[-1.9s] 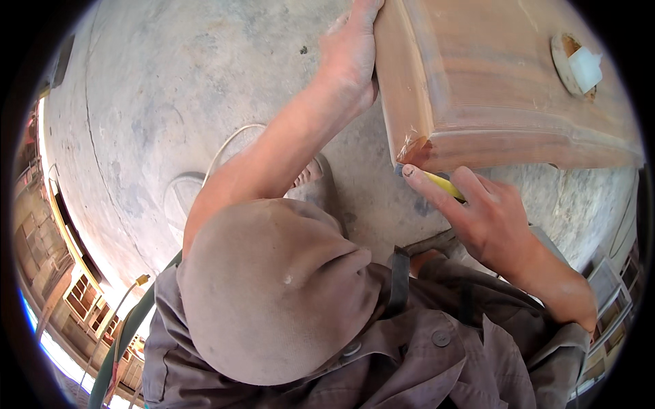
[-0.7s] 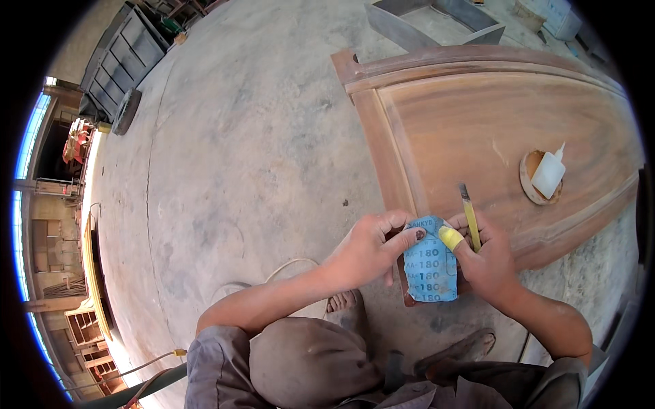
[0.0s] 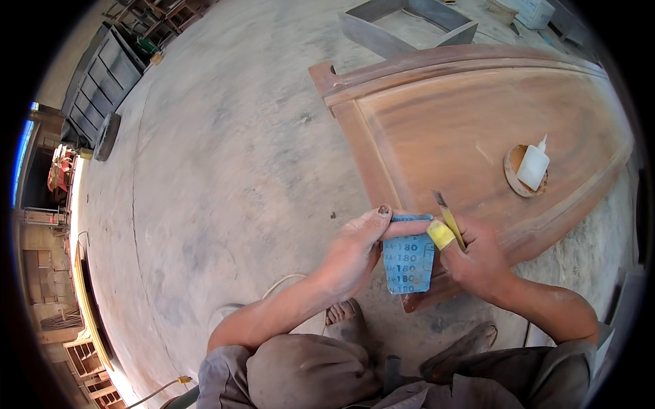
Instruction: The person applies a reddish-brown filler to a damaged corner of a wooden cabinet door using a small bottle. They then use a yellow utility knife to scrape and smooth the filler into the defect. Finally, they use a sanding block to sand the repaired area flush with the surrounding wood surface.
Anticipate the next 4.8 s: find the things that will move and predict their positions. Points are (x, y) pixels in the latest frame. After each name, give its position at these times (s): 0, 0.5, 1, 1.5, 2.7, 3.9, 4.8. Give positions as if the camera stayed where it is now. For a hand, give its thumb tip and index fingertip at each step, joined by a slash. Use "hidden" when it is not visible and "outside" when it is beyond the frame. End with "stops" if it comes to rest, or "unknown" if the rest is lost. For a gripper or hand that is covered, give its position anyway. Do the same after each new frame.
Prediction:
yellow-handled utility knife: (450, 221) (430, 231) (472, 209) (477, 202) (477, 198) (492, 203) (506, 210)
blue-backed sandpaper sheet: (408, 256) (380, 260) (374, 278) (375, 264) (371, 264) (399, 291) (364, 152)
left hand: (389, 205)/(417, 214) (380, 254)/(407, 227) (362, 272)/(396, 258) (375, 268)/(402, 253) (380, 256)/(400, 256) (395, 288)/(412, 269) (362, 145)/(364, 138)
right hand: (433, 232)/(426, 236) (432, 247)/(428, 253) (474, 219)/(478, 206) (476, 208)/(479, 198) (481, 206)/(480, 190) (487, 207)/(487, 199) (499, 212)/(498, 206)

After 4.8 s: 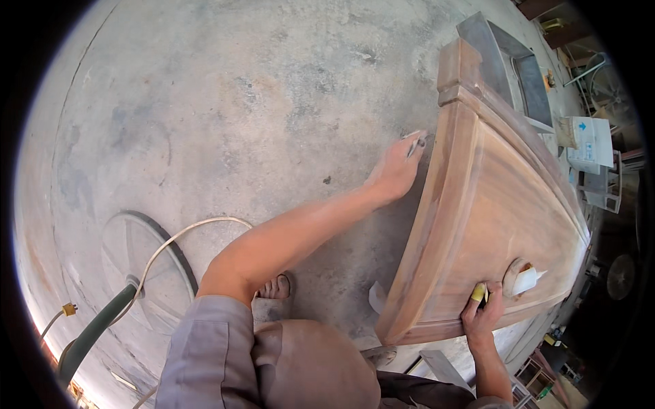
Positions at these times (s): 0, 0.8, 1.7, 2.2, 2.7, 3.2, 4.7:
yellow-handled utility knife: (486, 293) (486, 292) (493, 286) (496, 286) (488, 281) (464, 240) (486, 292)
blue-backed sandpaper sheet: (414, 147) (422, 202) (404, 268) (378, 320) (357, 323) (343, 327) (486, 283)
left hand: (424, 143)/(423, 133) (435, 212)/(437, 176) (405, 304)/(420, 259) (378, 330)/(405, 300) (352, 327)/(371, 325) (336, 322)/(351, 326) (501, 249)/(493, 246)
right hand: (479, 290)/(483, 285) (480, 289)/(484, 282) (483, 287)/(487, 277) (487, 285)/(490, 277) (481, 279)/(486, 273) (469, 279)/(480, 273) (496, 306)/(521, 268)

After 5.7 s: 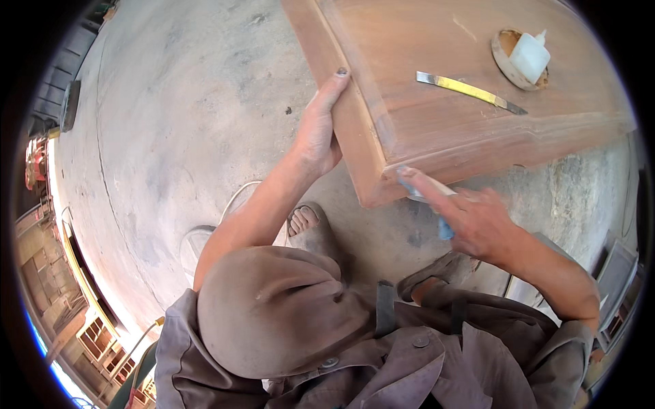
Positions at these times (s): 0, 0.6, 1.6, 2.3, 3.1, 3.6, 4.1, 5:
blue-backed sandpaper sheet: (430, 194) (417, 199) (392, 216) (428, 211) (394, 205) (404, 214) (404, 223) (426, 173)
right hand: (456, 227)/(414, 175) (440, 232)/(394, 185) (425, 236)/(374, 212) (428, 239)/(386, 218) (425, 240)/(380, 198) (416, 278)/(383, 203) (417, 252)/(373, 204) (422, 210)/(393, 183)

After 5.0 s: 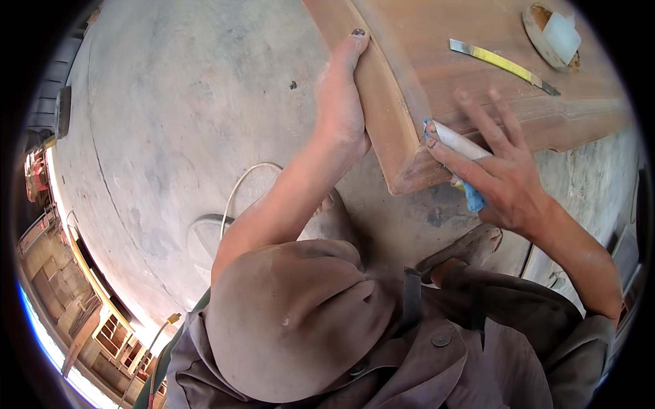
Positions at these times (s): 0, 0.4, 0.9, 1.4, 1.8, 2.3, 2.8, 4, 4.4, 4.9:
blue-backed sandpaper sheet: (461, 152) (430, 179) (443, 147) (455, 154) (432, 187) (422, 200) (460, 176) (418, 199) (451, 191) (461, 226)
right hand: (454, 193)/(426, 163) (448, 193)/(414, 169) (443, 194)/(410, 172) (456, 190)/(424, 167) (454, 201)/(419, 183) (445, 212)/(415, 196) (463, 201)/(436, 177) (436, 217)/(406, 202) (451, 217)/(421, 196) (472, 254)/(451, 202)

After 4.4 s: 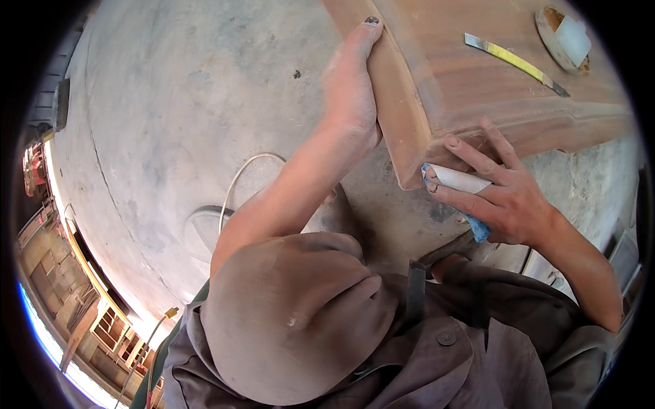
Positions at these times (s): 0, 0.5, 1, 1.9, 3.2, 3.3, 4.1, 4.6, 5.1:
blue-backed sandpaper sheet: (460, 187) (469, 223) (450, 198) (410, 191) (417, 190) (417, 190) (424, 167) (416, 175) (409, 203)
right hand: (459, 213)/(429, 191) (479, 252)/(461, 198) (460, 231)/(428, 171) (412, 237)/(424, 165) (423, 228)/(431, 155) (419, 234)/(428, 164) (422, 224)/(437, 153) (419, 223)/(434, 143) (408, 226)/(420, 155)

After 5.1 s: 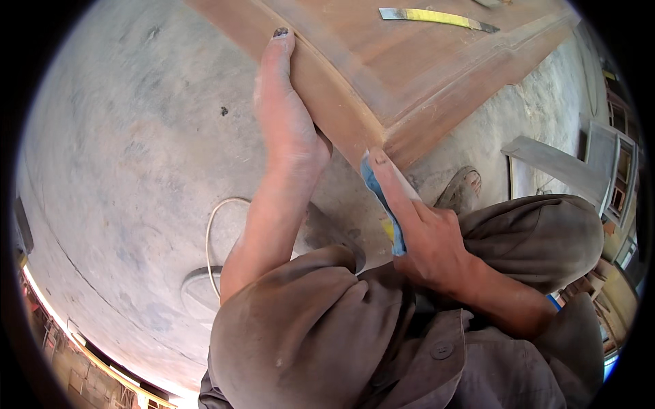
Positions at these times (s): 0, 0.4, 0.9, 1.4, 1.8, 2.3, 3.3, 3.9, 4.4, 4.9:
blue-backed sandpaper sheet: (383, 197) (382, 171) (387, 200) (391, 227) (394, 231) (418, 184) (439, 151) (412, 157) (422, 187) (405, 164)
right hand: (390, 218)/(376, 148) (397, 223)/(371, 154) (387, 228)/(358, 171) (392, 250)/(364, 200) (385, 255)/(364, 201) (434, 203)/(396, 159) (451, 180)/(406, 149) (426, 198)/(385, 154) (438, 187)/(387, 169) (423, 191)/(380, 181)

